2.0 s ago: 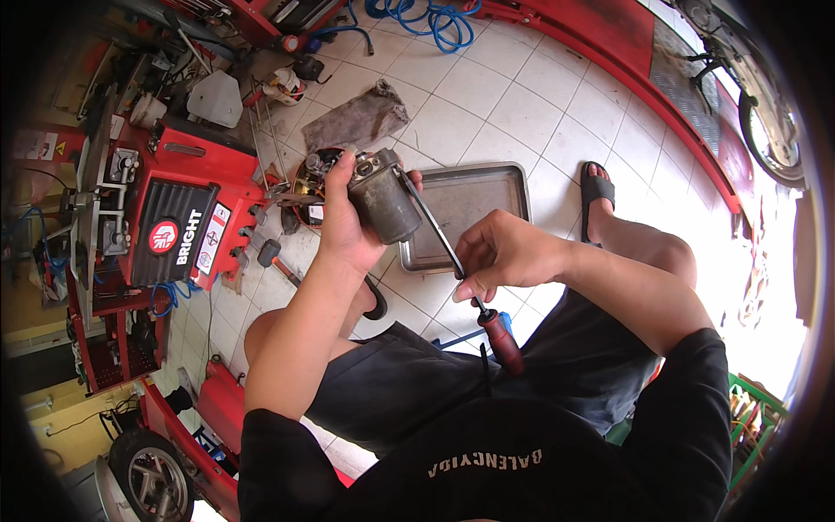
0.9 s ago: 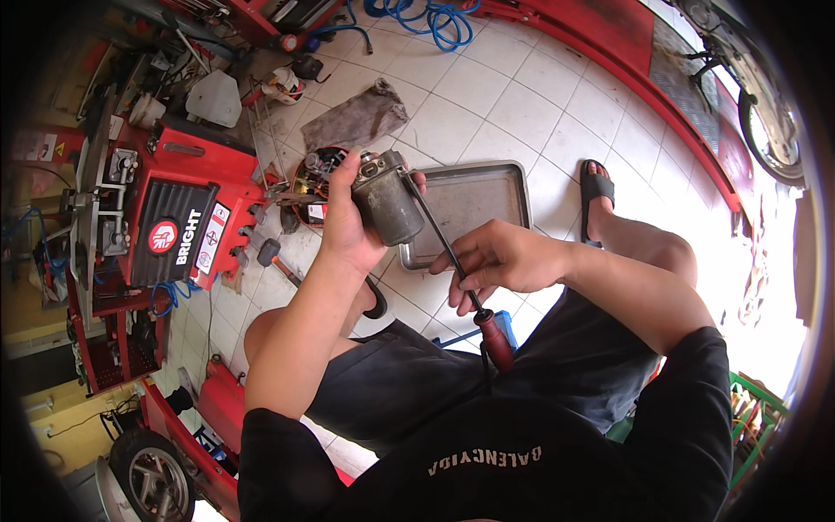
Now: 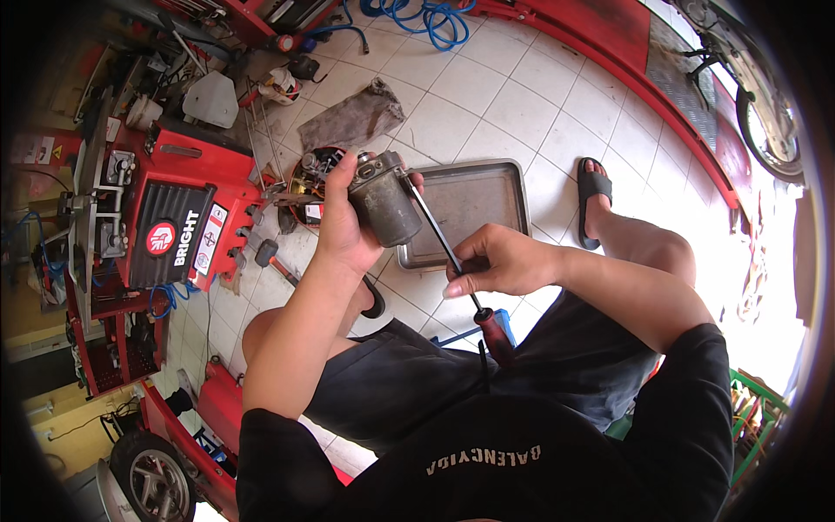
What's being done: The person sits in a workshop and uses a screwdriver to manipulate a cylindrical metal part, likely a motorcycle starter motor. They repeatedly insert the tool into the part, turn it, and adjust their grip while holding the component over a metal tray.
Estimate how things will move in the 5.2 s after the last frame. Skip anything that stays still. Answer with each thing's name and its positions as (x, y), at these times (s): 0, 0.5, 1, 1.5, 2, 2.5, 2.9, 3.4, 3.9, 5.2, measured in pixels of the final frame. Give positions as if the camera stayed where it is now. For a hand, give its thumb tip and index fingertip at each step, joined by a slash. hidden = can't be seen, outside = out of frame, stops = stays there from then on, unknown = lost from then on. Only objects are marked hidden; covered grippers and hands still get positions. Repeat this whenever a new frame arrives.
long red-handled screwdriver: (468, 286) (462, 285) (468, 278) (467, 273) (469, 271) (468, 271) (470, 270) (469, 273) (472, 280) (479, 271)
left hand: (346, 150)/(384, 157) (348, 151)/(383, 160) (353, 151)/(399, 162) (336, 145)/(388, 156) (332, 144)/(387, 156) (332, 145)/(383, 154) (333, 147)/(386, 154) (334, 145)/(383, 155) (350, 150)/(389, 158) (359, 149)/(401, 162)
right hand: (448, 288)/(460, 289) (453, 286)/(458, 283) (452, 295)/(474, 273) (451, 287)/(472, 266) (450, 279)/(468, 259) (449, 278)/(469, 259) (448, 278)/(468, 259) (449, 275)/(465, 264) (458, 276)/(456, 277) (455, 287)/(469, 267)

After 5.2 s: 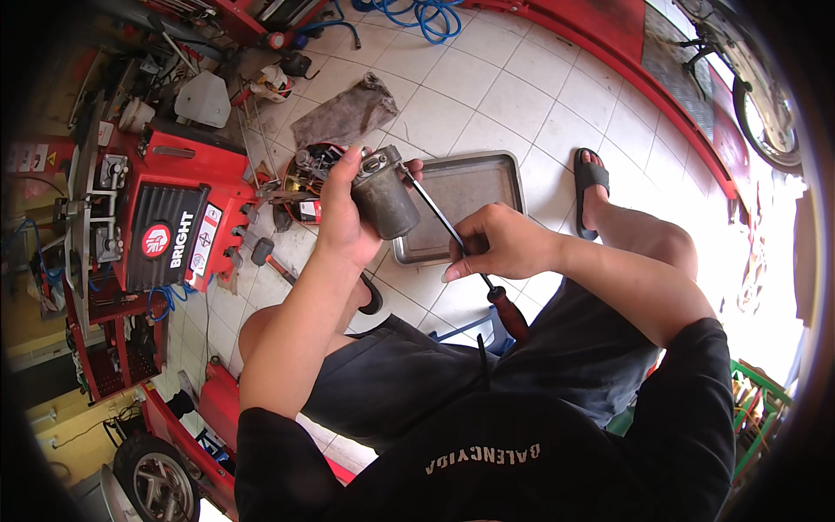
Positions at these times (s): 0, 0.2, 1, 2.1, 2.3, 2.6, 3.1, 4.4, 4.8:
cylindrical metal starter motor: (384, 194) (378, 189) (341, 172) (397, 151) (391, 157) (375, 170) (337, 173) (357, 177) (351, 177)
long red-handled screwdriver: (475, 265) (477, 269) (520, 178) (485, 177) (473, 191) (479, 173) (445, 218) (448, 247) (448, 240)
left hand: (349, 143)/(393, 156) (340, 139)/(386, 152) (285, 131)/(347, 136) (320, 125)/(395, 112) (312, 124)/(389, 116) (320, 114)/(365, 133) (285, 128)/(330, 144) (309, 126)/(345, 141) (295, 134)/(337, 141)
right hand: (450, 281)/(465, 261) (454, 285)/(469, 267) (474, 181)/(480, 205) (445, 155)/(426, 180) (434, 161)/(420, 186) (432, 166)/(434, 192) (445, 226)/(426, 221) (440, 234)/(448, 266) (434, 236)/(450, 266)

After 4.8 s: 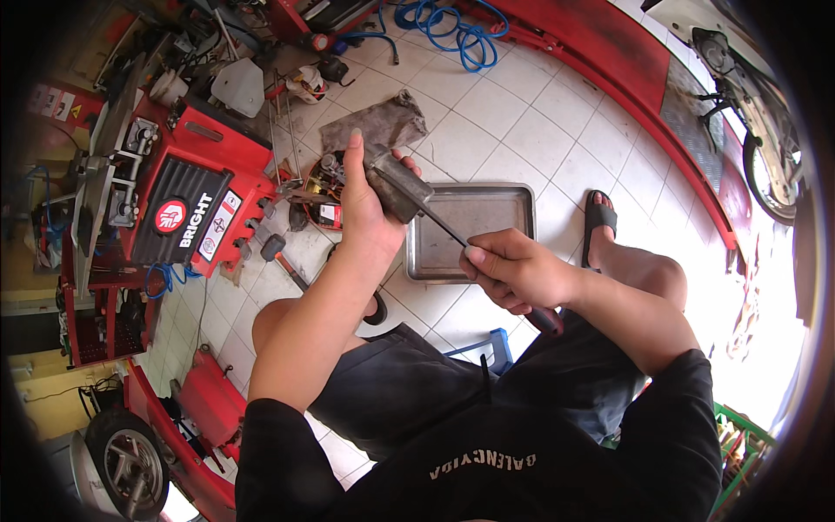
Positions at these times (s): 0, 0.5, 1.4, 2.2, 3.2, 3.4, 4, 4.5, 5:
cylindrical metal starter motor: (395, 185) (398, 184) (419, 195) (422, 202) (433, 207) (430, 199) (439, 200) (438, 204) (426, 205)
long red-handled screwdriver: (480, 256) (481, 249) (468, 278) (469, 287) (466, 289) (472, 287) (483, 280) (482, 291) (473, 303)
left hand: (349, 134)/(386, 149) (365, 130)/(377, 149) (401, 133)/(403, 159) (412, 144)/(414, 165) (425, 151)/(420, 169) (424, 145)/(422, 166) (437, 144)/(437, 164) (436, 151)/(436, 166) (411, 145)/(413, 165)
right hand: (469, 251)/(478, 281) (476, 243)/(466, 264) (470, 289)/(458, 274) (467, 292)/(475, 283) (463, 291)/(451, 290) (468, 291)/(451, 279) (477, 289)/(461, 270) (480, 298)/(457, 275) (460, 291)/(439, 275)

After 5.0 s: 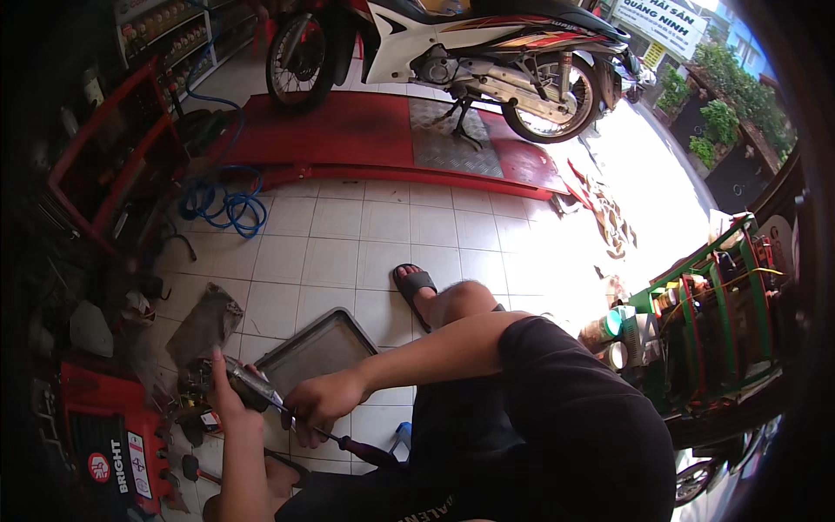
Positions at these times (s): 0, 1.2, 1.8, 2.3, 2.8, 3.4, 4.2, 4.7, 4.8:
cylindrical metal starter motor: (252, 386) (240, 385) (241, 379) (240, 389) (241, 384) (232, 391) stops
long red-handled screwdriver: (326, 435) (310, 421) (312, 409) (311, 417) (319, 409) (298, 396) (312, 412) (314, 407) (314, 404)
left hand: (214, 351)/(227, 362) (206, 348)/(220, 358) (206, 345)/(222, 355) (202, 353)/(217, 363) (202, 352)/(217, 362) (193, 358)/(209, 367) stops
right hand: (308, 433)/(291, 430) (302, 425)/(285, 410) (299, 422)/(310, 412) (304, 423)/(300, 418) (309, 424)/(312, 405) (290, 408)/(293, 403) (293, 418)/(307, 421) (294, 410)/(303, 416) (295, 408)/(302, 415)

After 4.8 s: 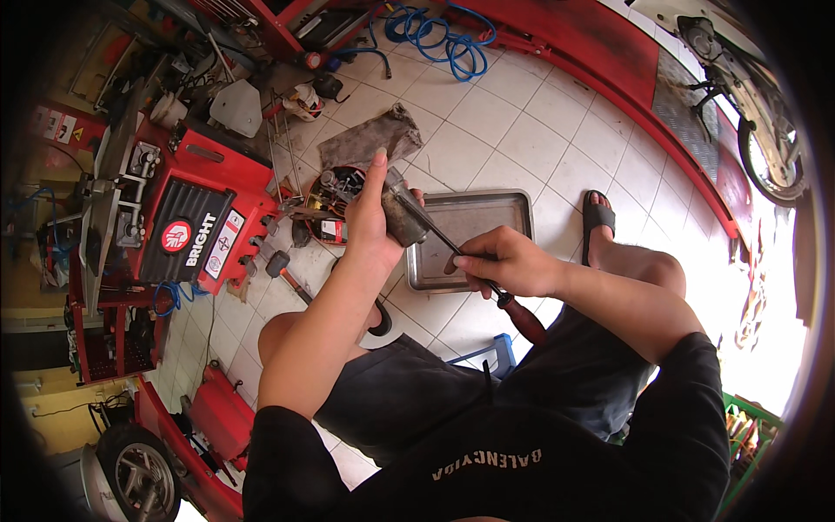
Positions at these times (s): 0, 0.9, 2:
long red-handled screwdriver: (480, 273) (481, 294) (476, 292)
left hand: (376, 153)/(391, 174) (400, 160)/(405, 179) (393, 158)/(400, 176)
right hand: (460, 265)/(457, 275) (446, 295)/(463, 288) (452, 297)/(471, 294)

